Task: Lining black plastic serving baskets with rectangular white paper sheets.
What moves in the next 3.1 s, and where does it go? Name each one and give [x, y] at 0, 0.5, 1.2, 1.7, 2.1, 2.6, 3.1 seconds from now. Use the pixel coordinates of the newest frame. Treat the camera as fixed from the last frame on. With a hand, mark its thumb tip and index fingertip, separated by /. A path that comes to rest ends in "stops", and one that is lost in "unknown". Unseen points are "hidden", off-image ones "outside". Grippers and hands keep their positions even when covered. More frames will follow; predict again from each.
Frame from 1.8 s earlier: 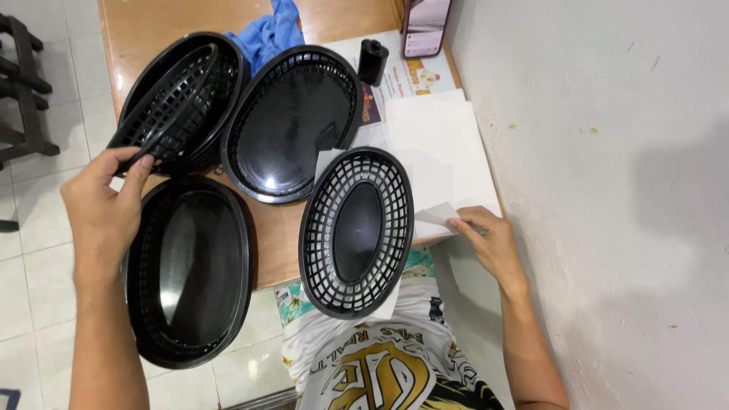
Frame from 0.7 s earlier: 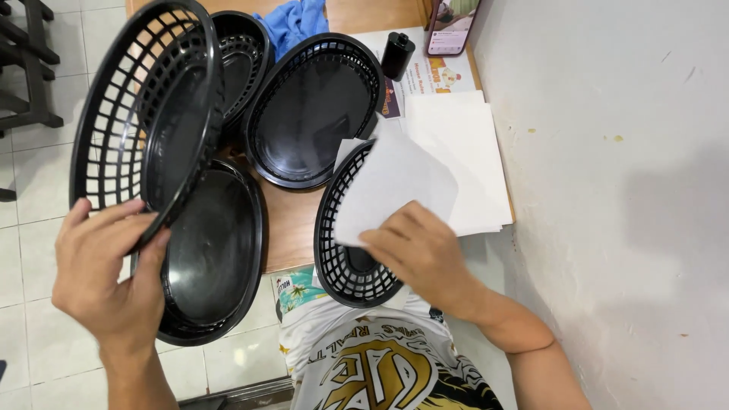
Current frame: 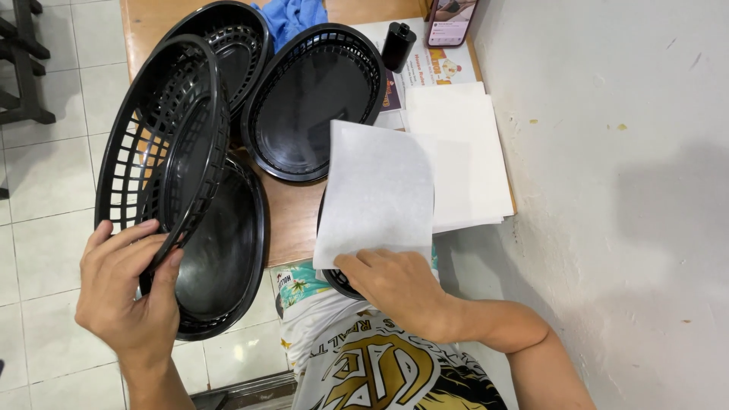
black oval lattice basket: [163, 154] [165, 160] [176, 166] [205, 161] [335, 155] [352, 174] [376, 216]
white paper sheet: [377, 196] [377, 195] [377, 197] [374, 206] [385, 218] [394, 229] [375, 218]
left hand: [174, 242]/[168, 246] [182, 246]/[178, 252] [193, 248]/[192, 252] [228, 259]/[224, 255] [329, 264]/[330, 253] [355, 267]/[352, 261] [401, 300]/[393, 278]
right hand: [353, 267]/[350, 268] [340, 265]/[342, 259] [334, 266]/[336, 262] [466, 176]/[454, 173] [442, 141]/[439, 161] [428, 148]/[454, 172] [428, 148]/[443, 174]

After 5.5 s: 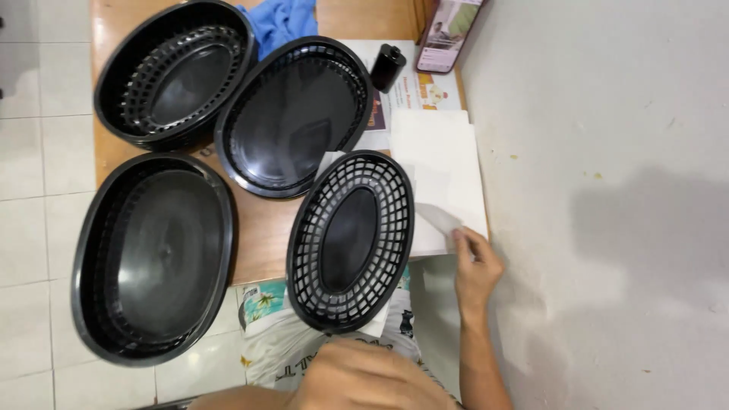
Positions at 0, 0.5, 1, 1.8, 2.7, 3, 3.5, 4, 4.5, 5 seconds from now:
black oval lattice basket: [175, 74] [175, 74] [175, 74] [175, 74] [175, 74] [175, 74] [176, 72] [98, 58] [373, 245] [358, 249]
white paper sheet: [439, 182] [380, 187] [358, 209] [362, 238] [364, 243] [360, 244] [353, 245] [354, 248] stops
left hand: [413, 395]/[443, 401] outside [297, 298]/[303, 278] [287, 296]/[290, 290] [290, 320]/[295, 308] [246, 322]/[233, 283] [162, 144]/[154, 132] [129, 127]/[106, 128] [364, 310]/[369, 338] [383, 268]/[381, 233]
right hand: [459, 235]/[461, 229] [424, 243]/[417, 245] [336, 285]/[334, 282] [437, 195]/[456, 163] [413, 184]/[413, 186] [411, 185]/[411, 187] [406, 185]/[407, 191] [404, 186]/[409, 194] [413, 188]/[412, 197] [457, 180]/[430, 177]

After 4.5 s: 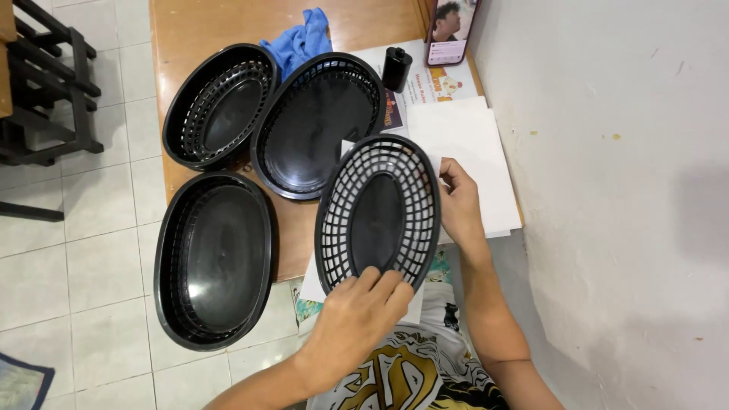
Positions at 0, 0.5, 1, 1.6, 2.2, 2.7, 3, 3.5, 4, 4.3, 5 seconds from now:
black oval lattice basket: [378, 219] [370, 227] [370, 226] [371, 225] [368, 234] [368, 234] [368, 234] [368, 234] [368, 234] [368, 234] hidden
white paper sheet: [465, 154] [465, 154] [465, 154] [465, 154] [454, 164] [387, 186] [330, 207] [323, 205] [376, 205] [374, 206] [381, 226]
left hand: [384, 284]/[388, 308] [400, 246]/[394, 214] [387, 259]/[389, 222] [386, 257]/[387, 220] [202, 171]/[196, 156] [195, 167]/[197, 159] stops
right hand: [427, 172]/[427, 180] [463, 156]/[441, 159] [469, 195]/[470, 198] [462, 240]/[456, 220] [489, 207]/[489, 203] [360, 262]/[357, 255] [351, 279]/[349, 276] [356, 274]/[356, 276] [392, 283]/[358, 287] [373, 286]/[355, 284] [408, 311]/[361, 306]

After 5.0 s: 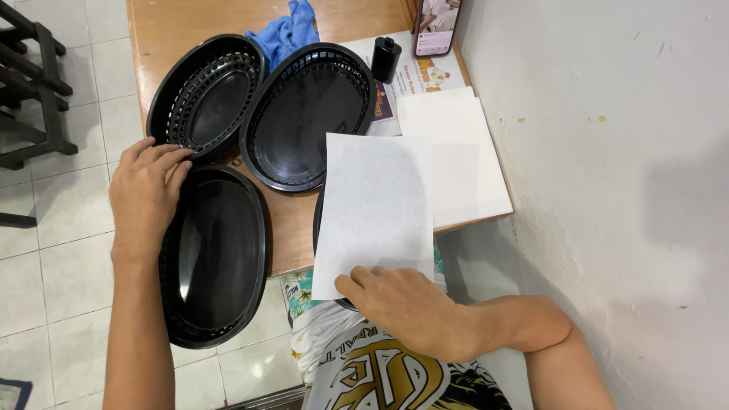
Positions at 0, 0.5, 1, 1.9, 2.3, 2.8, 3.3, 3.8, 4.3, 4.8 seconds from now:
black oval lattice basket: [207, 97] [207, 97] [205, 97] [199, 99] [352, 212] [373, 225] [366, 228] [362, 206] stops
white paper sheet: [462, 157] [462, 157] [462, 157] [462, 157] [462, 157] [462, 157] [462, 157] [454, 155] [452, 149] [447, 152]
left hand: [184, 161]/[187, 153] [186, 162]/[187, 153] [182, 163]/[184, 156] [168, 146]/[158, 141] [389, 312]/[366, 312] [407, 268]/[388, 233] [397, 252]/[379, 194] [395, 226]/[373, 173] [386, 227]/[376, 190] [335, 249]/[327, 213]
right hand: [403, 300]/[357, 297] [396, 303]/[356, 303] [350, 319]/[356, 291] [457, 215]/[452, 212] [476, 204]/[468, 202] [473, 191]/[463, 192] [453, 212]/[456, 190] [455, 238]/[448, 216] [470, 204]/[472, 207] [451, 213]/[446, 204]

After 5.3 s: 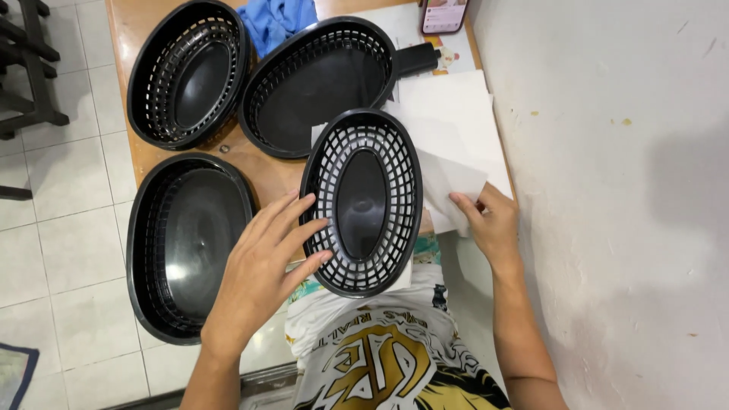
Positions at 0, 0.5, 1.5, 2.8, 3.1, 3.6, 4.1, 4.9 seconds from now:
black oval lattice basket: [188, 75] [188, 75] [182, 85] [127, 88] [178, 88] [189, 124] [227, 142] [359, 210]
white paper sheet: [447, 150] [451, 152] [395, 186] [351, 177] [360, 169] [385, 167] [358, 194] [370, 203]
left hand: [330, 256]/[326, 221] [326, 262]/[322, 228] [183, 141]/[168, 115] [198, 140]/[183, 145] [237, 164]/[223, 177] [221, 179]/[205, 180] [277, 219]/[264, 218] [424, 323]/[408, 252]
right hand: [454, 195]/[468, 210] [465, 196]/[472, 217] [339, 248]/[331, 244] [324, 314]/[321, 273] [430, 105]/[428, 105] [415, 102]/[438, 118] [417, 132]/[448, 161] [416, 133]/[437, 163]

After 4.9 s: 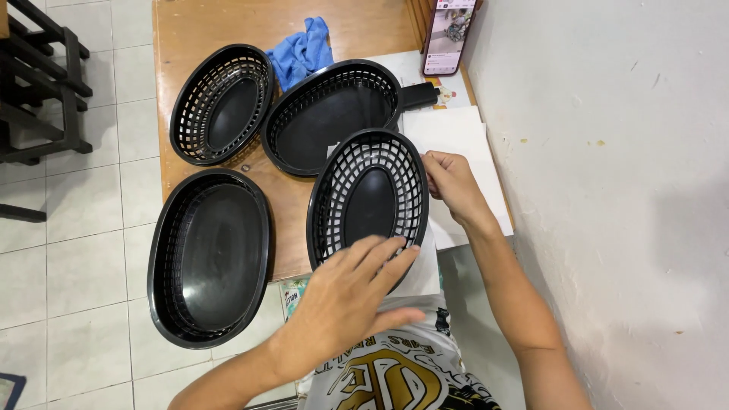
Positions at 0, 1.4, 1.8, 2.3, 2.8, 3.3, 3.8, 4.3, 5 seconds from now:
white paper sheet: [458, 165] [458, 165] [454, 164] [440, 179] [323, 201] [341, 202] [360, 205] [355, 216] [355, 212]
left hand: [426, 316]/[412, 250] [254, 166]/[245, 159] [231, 170]/[218, 152] [219, 163]/[216, 155] [195, 163]/[203, 157] [294, 207]/[287, 215] [306, 190]/[296, 178] [310, 187]/[305, 154] [282, 160]/[282, 132]
right hand: [418, 152]/[437, 179] [426, 229]/[430, 207] [426, 216]/[430, 204] [497, 170]/[493, 170] [339, 278]/[344, 269] [336, 272]/[340, 261] [431, 189]/[437, 167] [406, 264]/[396, 244] [448, 214]/[441, 200]

